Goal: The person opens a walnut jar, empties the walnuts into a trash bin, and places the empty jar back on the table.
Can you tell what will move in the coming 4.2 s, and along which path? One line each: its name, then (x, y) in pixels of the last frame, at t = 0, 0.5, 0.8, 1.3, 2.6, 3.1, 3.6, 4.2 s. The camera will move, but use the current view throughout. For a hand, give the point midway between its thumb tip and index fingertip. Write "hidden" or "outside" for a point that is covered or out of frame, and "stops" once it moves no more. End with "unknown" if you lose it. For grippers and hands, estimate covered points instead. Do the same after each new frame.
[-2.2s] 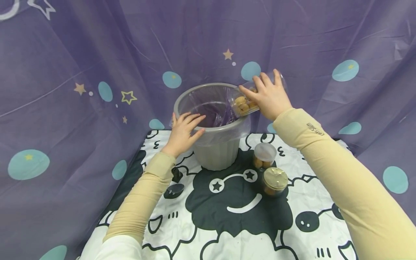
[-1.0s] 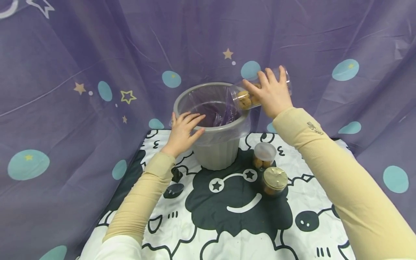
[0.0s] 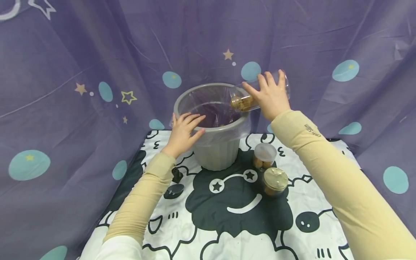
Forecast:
large clear plastic jar: (259, 93) (258, 92) (257, 90) (255, 90) (270, 89) (278, 102) (292, 115) (308, 127)
right hand: (249, 90) (247, 90) (245, 90) (242, 90) (272, 93) (278, 106) (290, 118) (306, 129)

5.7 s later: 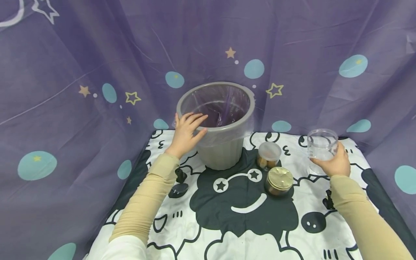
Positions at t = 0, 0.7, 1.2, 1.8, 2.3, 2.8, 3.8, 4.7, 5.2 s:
right hand: (320, 150) (317, 154) (315, 157) (317, 157) (320, 161) (324, 159) (320, 149) (292, 165) (289, 173)

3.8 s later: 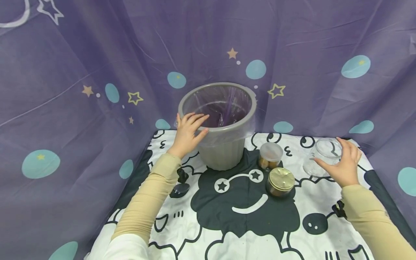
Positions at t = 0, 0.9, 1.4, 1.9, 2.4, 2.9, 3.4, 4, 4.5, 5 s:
walnut jar with gold lid: (280, 182) (280, 182) (280, 182) (280, 182) (280, 182) (280, 182) (280, 182) (279, 180) (283, 178) (287, 175)
right hand: (322, 150) (294, 166) (291, 174) (288, 181) (283, 184) (279, 185) (275, 183) (274, 181) (278, 179) (281, 177)

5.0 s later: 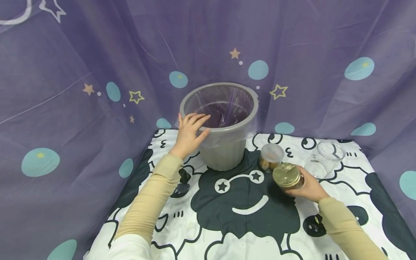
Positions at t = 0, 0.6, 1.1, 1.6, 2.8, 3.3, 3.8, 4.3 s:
walnut jar with gold lid: (288, 177) (290, 176) (285, 175) (279, 174) (255, 176) stops
left hand: (205, 122) (205, 121) (204, 125) (222, 149) (254, 178) (255, 180) (255, 176) (255, 174)
right hand: (282, 179) (284, 178) (279, 177) (273, 175) (249, 178) stops

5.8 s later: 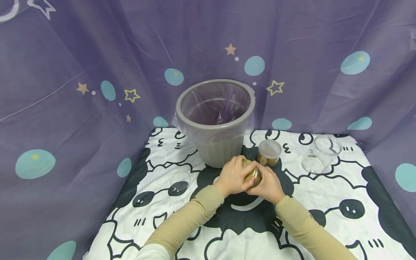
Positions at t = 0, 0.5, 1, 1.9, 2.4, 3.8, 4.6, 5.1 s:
left hand: (251, 169) (246, 160) (244, 176) (240, 185) (242, 184) (248, 164) (245, 182) (247, 179)

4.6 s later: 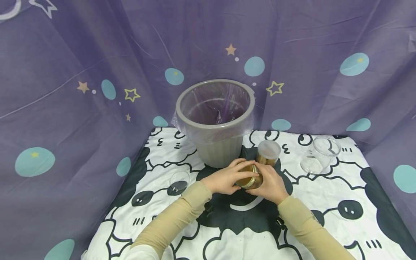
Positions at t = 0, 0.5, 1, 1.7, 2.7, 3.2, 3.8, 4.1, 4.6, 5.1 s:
left hand: (244, 182) (246, 179) (248, 174) (248, 173) (244, 181) (245, 181) (247, 176) (246, 175) (247, 186) (243, 187)

